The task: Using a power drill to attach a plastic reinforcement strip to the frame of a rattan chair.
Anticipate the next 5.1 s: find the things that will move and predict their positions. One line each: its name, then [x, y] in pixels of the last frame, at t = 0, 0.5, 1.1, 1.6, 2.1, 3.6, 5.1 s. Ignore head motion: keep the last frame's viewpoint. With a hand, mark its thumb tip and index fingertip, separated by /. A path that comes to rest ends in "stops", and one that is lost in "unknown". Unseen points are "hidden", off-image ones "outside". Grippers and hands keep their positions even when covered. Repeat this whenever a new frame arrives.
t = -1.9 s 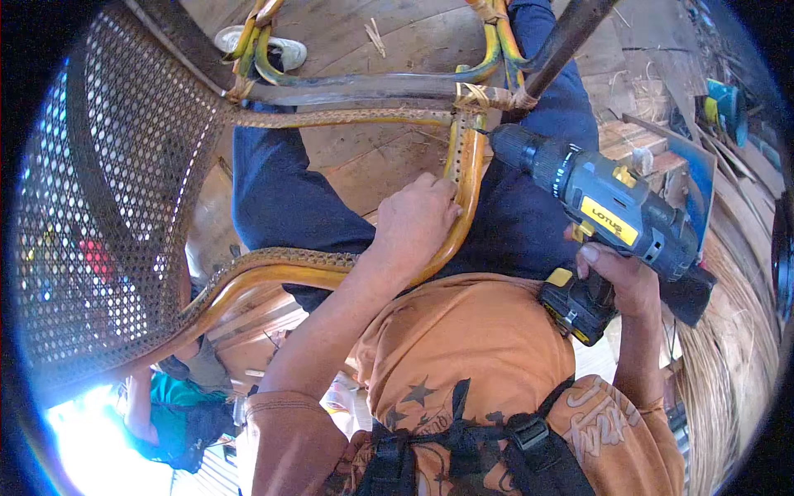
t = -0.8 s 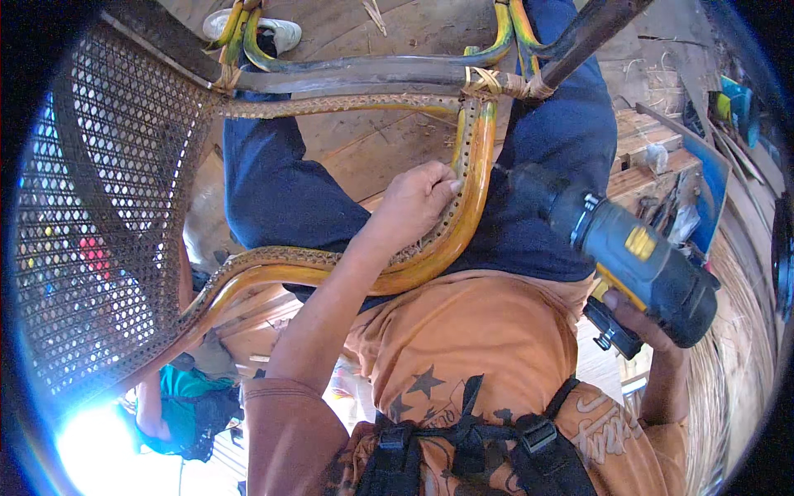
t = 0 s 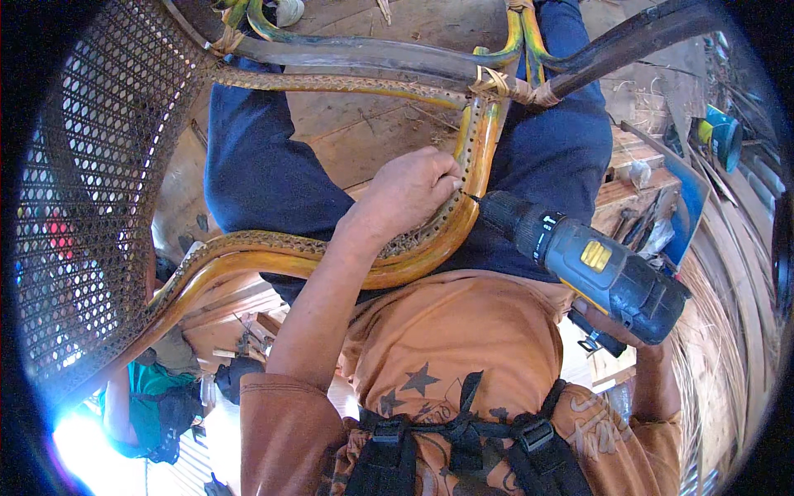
grey and yellow cordless drill: [587, 260] [579, 258] [570, 270] [577, 249] [586, 239] [598, 231] [590, 226]
left hand: [455, 184]/[450, 181] [455, 180]/[454, 175] [461, 180]/[457, 176] [461, 179]/[455, 178] [457, 184]/[453, 184] [516, 226]/[552, 220] [515, 222]/[550, 225]
right hand: [578, 305]/[580, 270] [592, 274]/[579, 252] [582, 291]/[574, 251] [595, 269]/[583, 241] [600, 272]/[593, 241] [591, 286]/[589, 242] [584, 285]/[582, 241]

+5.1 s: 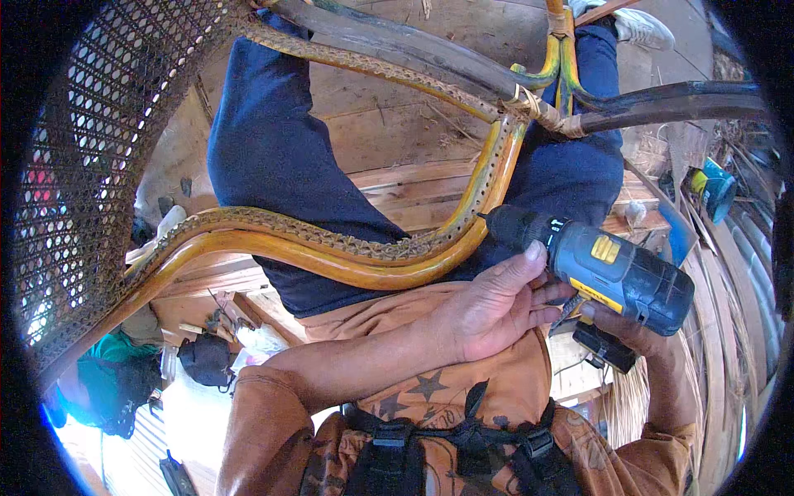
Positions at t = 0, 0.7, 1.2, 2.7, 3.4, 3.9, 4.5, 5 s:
grey and yellow cordless drill: [599, 260] [598, 241] [602, 240] [610, 254] [590, 237] [655, 292] [640, 323] [619, 326]
left hand: [535, 246]/[564, 253] [523, 232]/[561, 235] [529, 232]/[568, 236] [534, 238]/[577, 240] [519, 225]/[563, 233] [583, 271]/[608, 280] [652, 281]/[664, 267] [657, 309]/[653, 266]
right hand: [583, 312]/[587, 271] [593, 296]/[593, 240] [600, 291]/[597, 243] [610, 312]/[610, 252] [596, 293]/[588, 235] [620, 335]/[632, 280] [591, 324]/[599, 264] [559, 305]/[575, 298]

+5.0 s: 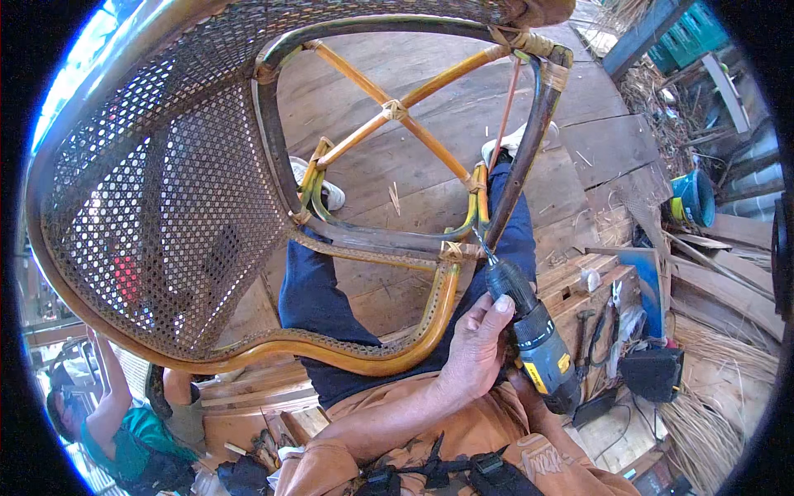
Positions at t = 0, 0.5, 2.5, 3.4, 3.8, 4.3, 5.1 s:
grey and yellow cordless drill: [541, 345] [546, 348] [574, 310] [569, 304] [563, 304] [549, 295] [509, 357]
left hand: [503, 298]/[518, 286] [519, 306]/[526, 292] [428, 332]/[423, 322] [427, 322]/[422, 316] [427, 315]/[420, 317] [419, 354]/[421, 338] [462, 327]/[482, 334]
right hand: [505, 362]/[509, 349] [510, 377]/[524, 347] [549, 339]/[538, 306] [550, 336]/[533, 308] [545, 335]/[531, 306] [536, 331]/[528, 300] [520, 374]/[523, 358]

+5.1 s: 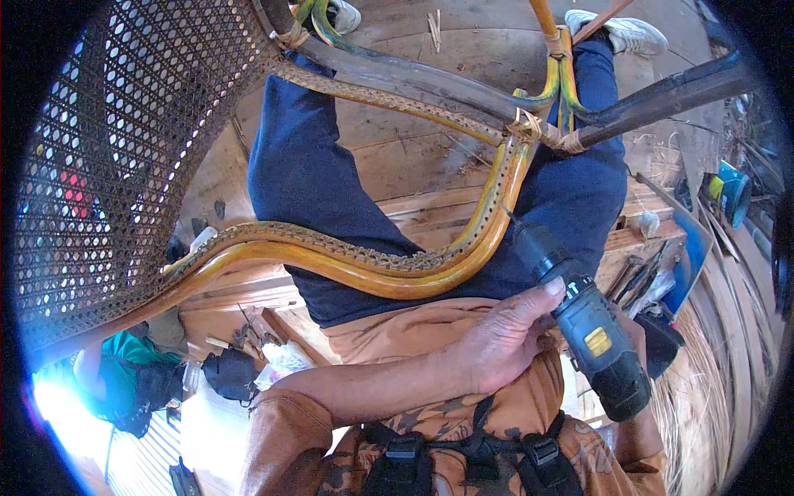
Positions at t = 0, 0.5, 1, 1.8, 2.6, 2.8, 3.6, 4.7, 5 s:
grey and yellow cordless drill: [587, 325] [583, 326] [573, 317] [585, 278] [587, 270] [598, 276] [631, 310] [628, 315] [622, 306]
left hand: [556, 281]/[572, 291] [541, 286]/[559, 297] [528, 277]/[552, 289] [514, 257]/[557, 268] [512, 251]/[555, 262] [525, 262]/[572, 269] [607, 239]/[623, 225] [640, 270]/[642, 245] [645, 329]/[637, 286]
right hand: [583, 339]/[586, 312] [587, 342]/[584, 309] [582, 339]/[579, 302] [600, 295]/[593, 272] [608, 308]/[607, 267] [608, 315]/[606, 268] [570, 319]/[583, 288] [562, 332]/[582, 293] [562, 379]/[583, 343]

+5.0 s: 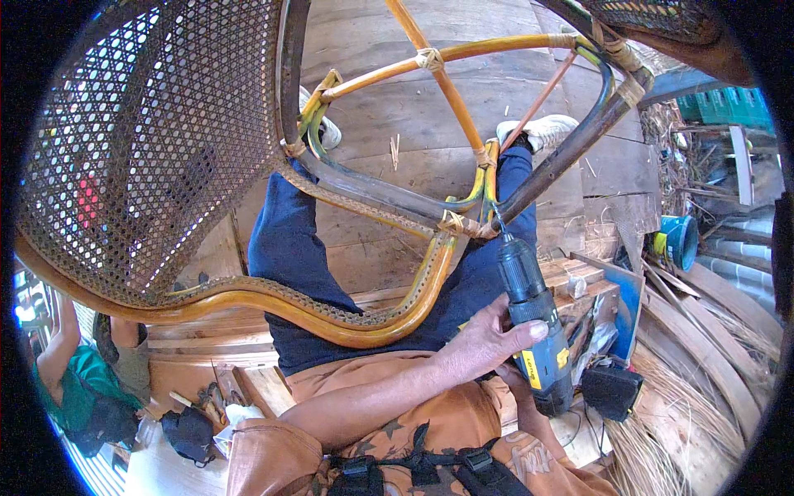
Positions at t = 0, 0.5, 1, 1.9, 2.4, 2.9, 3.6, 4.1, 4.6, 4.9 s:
grey and yellow cordless drill: [538, 335] [565, 338] [571, 333] [520, 331] [533, 239] [509, 207] [489, 194] [487, 191] [482, 187] [481, 188]
left hand: [542, 326]/[540, 311] [569, 336]/[569, 328] [573, 320]/[566, 324] [488, 282]/[527, 296] [484, 225]/[521, 239] [452, 197]/[499, 201] [439, 194]/[480, 191] [440, 196]/[477, 194] [435, 193]/[470, 193] [434, 194]/[467, 192]
right hand: [506, 418]/[520, 384] [516, 354]/[530, 312] [526, 354]/[537, 318] [525, 342]/[522, 317] [532, 279]/[532, 270] [516, 241]/[517, 237] [494, 227]/[498, 220] [491, 224]/[494, 215] [489, 222]/[493, 211] [488, 223]/[489, 211]

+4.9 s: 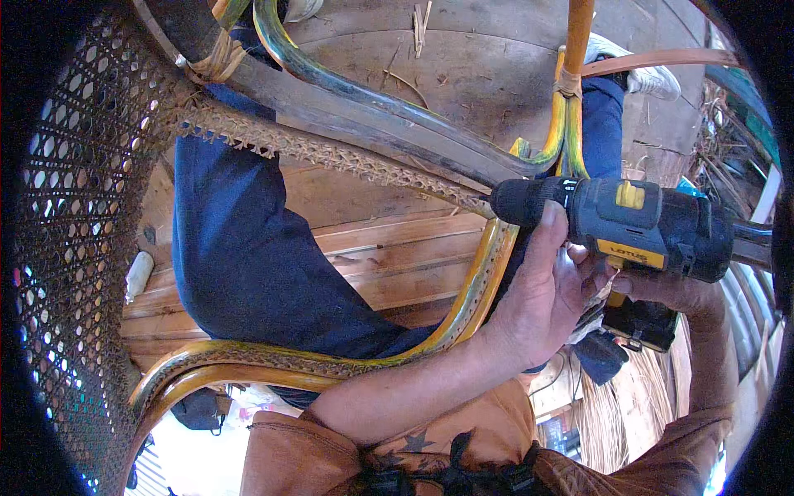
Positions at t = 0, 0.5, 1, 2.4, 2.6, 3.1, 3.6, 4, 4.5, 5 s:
grey and yellow cordless drill: [620, 223] [615, 219] [610, 216] [616, 231] [615, 227] [612, 216] [608, 215] [608, 214] [600, 208] [627, 222]
left hand: [545, 202]/[594, 214] [536, 199]/[593, 206] [532, 198]/[595, 205] [541, 211]/[589, 218] [533, 203]/[593, 210] [525, 195]/[592, 203] [523, 195]/[582, 208] [522, 196]/[581, 204] [520, 196]/[572, 201] [568, 224]/[609, 229]
right hand: [608, 288]/[605, 244] [610, 288]/[606, 233] [607, 287]/[598, 231] [605, 300]/[598, 244] [604, 296]/[597, 245] [603, 284]/[593, 236] [599, 279]/[583, 228] [602, 278]/[584, 233] [593, 279]/[578, 235] [608, 297]/[606, 244]

